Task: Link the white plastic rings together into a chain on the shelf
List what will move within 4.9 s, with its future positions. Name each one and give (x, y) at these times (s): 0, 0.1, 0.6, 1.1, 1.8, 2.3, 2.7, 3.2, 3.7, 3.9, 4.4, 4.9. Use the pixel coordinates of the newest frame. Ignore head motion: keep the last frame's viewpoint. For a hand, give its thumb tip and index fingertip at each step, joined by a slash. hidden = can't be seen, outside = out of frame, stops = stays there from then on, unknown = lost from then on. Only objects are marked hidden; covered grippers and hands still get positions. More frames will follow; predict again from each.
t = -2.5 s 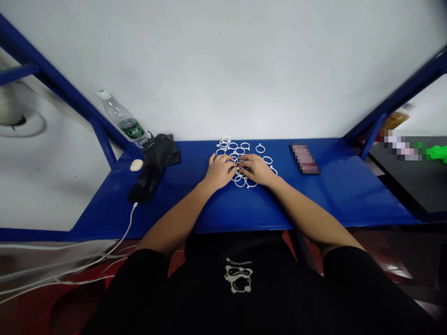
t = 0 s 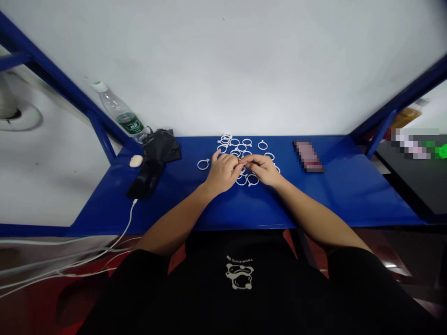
white plastic ring: (241, 165) (241, 164) (227, 151) (218, 154) (206, 157) stops
white plastic ring: hidden hidden hidden hidden (242, 165) (238, 169) (237, 172) (240, 165) (237, 171) (238, 158) (210, 155) (203, 152)
white plastic ring: hidden hidden hidden hidden hidden (240, 175) (240, 177) (243, 168) (239, 173) (247, 167) stops
left hand: (240, 164)/(237, 169) (239, 163)/(236, 168) (229, 156)/(224, 161) (225, 157)/(224, 156) (237, 163)/(243, 158) (233, 165)/(240, 166) (234, 166)/(241, 168) (233, 160)/(241, 157) (229, 162)/(237, 162) (235, 161)/(241, 158) (216, 155)/(214, 153) (246, 171)/(250, 159)
right hand: (245, 163)/(240, 165) (244, 164)/(239, 164) (244, 166)/(236, 157) (241, 172)/(236, 174) (245, 162)/(241, 162) (241, 169)/(238, 169) (241, 171)/(238, 171) (241, 163)/(242, 163) (239, 168)/(239, 167) (245, 161)/(246, 162) stops

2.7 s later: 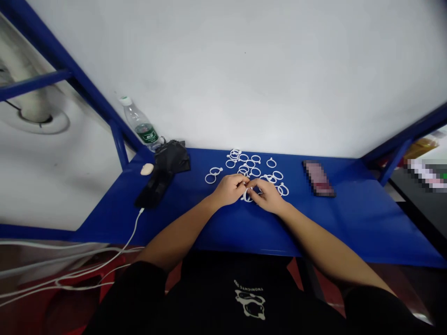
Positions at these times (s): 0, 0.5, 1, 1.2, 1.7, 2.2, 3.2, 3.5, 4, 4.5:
white plastic ring: (247, 193) (250, 186) (247, 191) (250, 179) (220, 170) (214, 167) stops
white plastic ring: (249, 195) (252, 187) (247, 191) (256, 186) (252, 186) (253, 184) (255, 186) (255, 187) (244, 174) (222, 170)
left hand: (243, 183)/(250, 186) (242, 177)/(251, 175) (238, 179)/(247, 180) (244, 178)/(250, 176) (225, 169)/(223, 167) (255, 190)/(260, 178) (252, 186)/(245, 194) (252, 186)/(245, 194) (243, 176)/(241, 177) (229, 170)/(224, 169)
right hand: (250, 189)/(247, 190) (251, 182)/(251, 181) (249, 187)/(248, 186) (254, 180)/(255, 181) (252, 184)/(255, 181) (251, 182)/(253, 181) (256, 188)/(253, 190) (256, 188)/(252, 190) (254, 185)/(249, 171) (242, 199)/(237, 195)

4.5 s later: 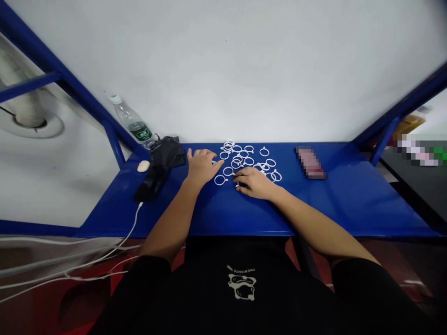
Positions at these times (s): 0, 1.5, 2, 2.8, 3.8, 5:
white plastic ring: (241, 184) (242, 175) (245, 177) (229, 171) hidden hidden
white plastic ring: hidden hidden hidden hidden (239, 174) (219, 163)
left hand: (222, 161)/(218, 160) (242, 175)/(237, 179) (245, 177)/(240, 182) (231, 172)/(230, 169) (239, 172)/(239, 176) (220, 163)/(222, 158)
right hand: (236, 188)/(232, 184) (244, 174)/(241, 175) (249, 176)/(244, 176) (239, 184)/(231, 178) (244, 176)/(242, 175) (239, 177)/(236, 175)

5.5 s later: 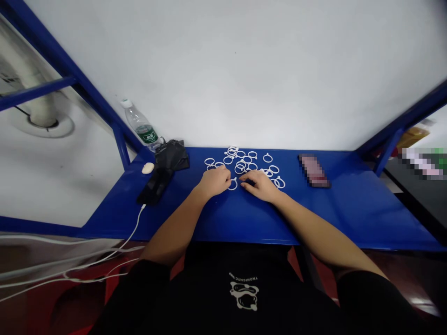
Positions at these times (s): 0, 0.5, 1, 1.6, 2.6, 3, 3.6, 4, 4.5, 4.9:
white plastic ring: (232, 184) (246, 180) (251, 180) (222, 173) hidden hidden hidden hidden hidden hidden
white plastic ring: hidden hidden hidden (261, 175) (249, 185) (248, 186) (245, 185) (235, 178) (221, 171) hidden
white plastic ring: hidden hidden hidden hidden hidden hidden hidden hidden (279, 182) (273, 172)
left hand: (229, 179)/(228, 181) (242, 178)/(245, 179) (248, 183)/(248, 183) (226, 168)/(224, 170) (246, 179)/(249, 179) (245, 180)/(246, 181) (240, 184)/(242, 186) (231, 171)/(240, 172) (217, 168)/(222, 167) (245, 179)/(246, 175)
right hand: (241, 183)/(240, 181) (247, 179)/(244, 181) (253, 181)/(247, 183) (264, 177)/(259, 178) (252, 182)/(250, 183) (251, 183)/(250, 184) (247, 186)/(249, 186) (259, 173)/(260, 173) (280, 179)/(277, 175) (271, 174)/(270, 175)

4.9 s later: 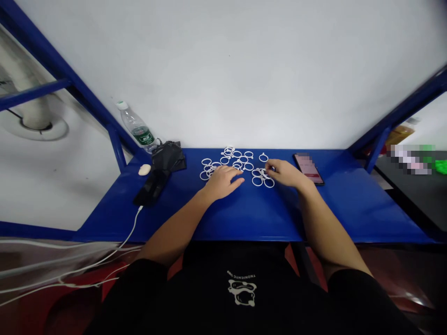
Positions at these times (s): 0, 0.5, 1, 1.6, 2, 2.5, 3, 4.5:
white plastic ring: (269, 171) (245, 184) (248, 183) (248, 185) (221, 167) hidden hidden hidden
white plastic ring: hidden hidden hidden hidden hidden (267, 167) (250, 175) (223, 171)
left hand: (242, 178)/(243, 174) (242, 179)/(242, 184) (245, 183)/(242, 188) (248, 186)/(244, 190) (225, 165)/(218, 172) (236, 174)/(234, 173) (243, 174)/(247, 173) (220, 165)/(229, 165)
right hand: (267, 173)/(266, 174) (250, 180)/(245, 181) (252, 183)/(246, 184) (252, 183)/(245, 184) (267, 165)/(263, 157) (267, 164)/(262, 163) (248, 174)/(243, 170) (262, 163)/(261, 158)

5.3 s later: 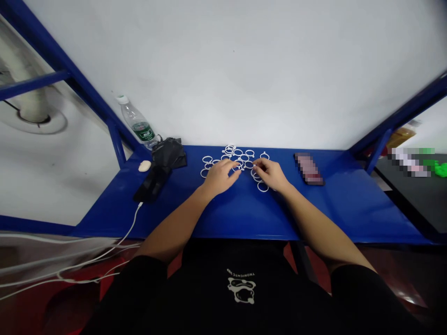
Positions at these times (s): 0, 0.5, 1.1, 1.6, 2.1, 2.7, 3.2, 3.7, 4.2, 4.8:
white plastic ring: (256, 171) (246, 183) (248, 183) (221, 174) hidden hidden hidden hidden hidden hidden
white plastic ring: hidden hidden hidden (258, 176) (249, 184) (247, 180) (245, 181) (247, 179) (230, 166) hidden
white plastic ring: hidden hidden hidden (263, 186) (263, 186) (263, 186) (263, 186) (263, 186) (263, 186) (253, 182)
left hand: (238, 170)/(239, 164) (245, 179)/(242, 185) (248, 182)/(244, 186) (222, 167)/(222, 166) (247, 186)/(246, 179) (243, 176)/(240, 181) (243, 175)/(241, 179) (246, 177)/(241, 180) (233, 168)/(230, 170) (247, 184)/(245, 180)
right hand: (254, 167)/(252, 166) (249, 178)/(247, 178) (252, 180)/(249, 182) (262, 173)/(259, 168) (250, 179)/(250, 181) (251, 177)/(245, 178) (249, 177)/(245, 179) (252, 177)/(249, 181) (260, 175)/(256, 165) (257, 178)/(257, 180)

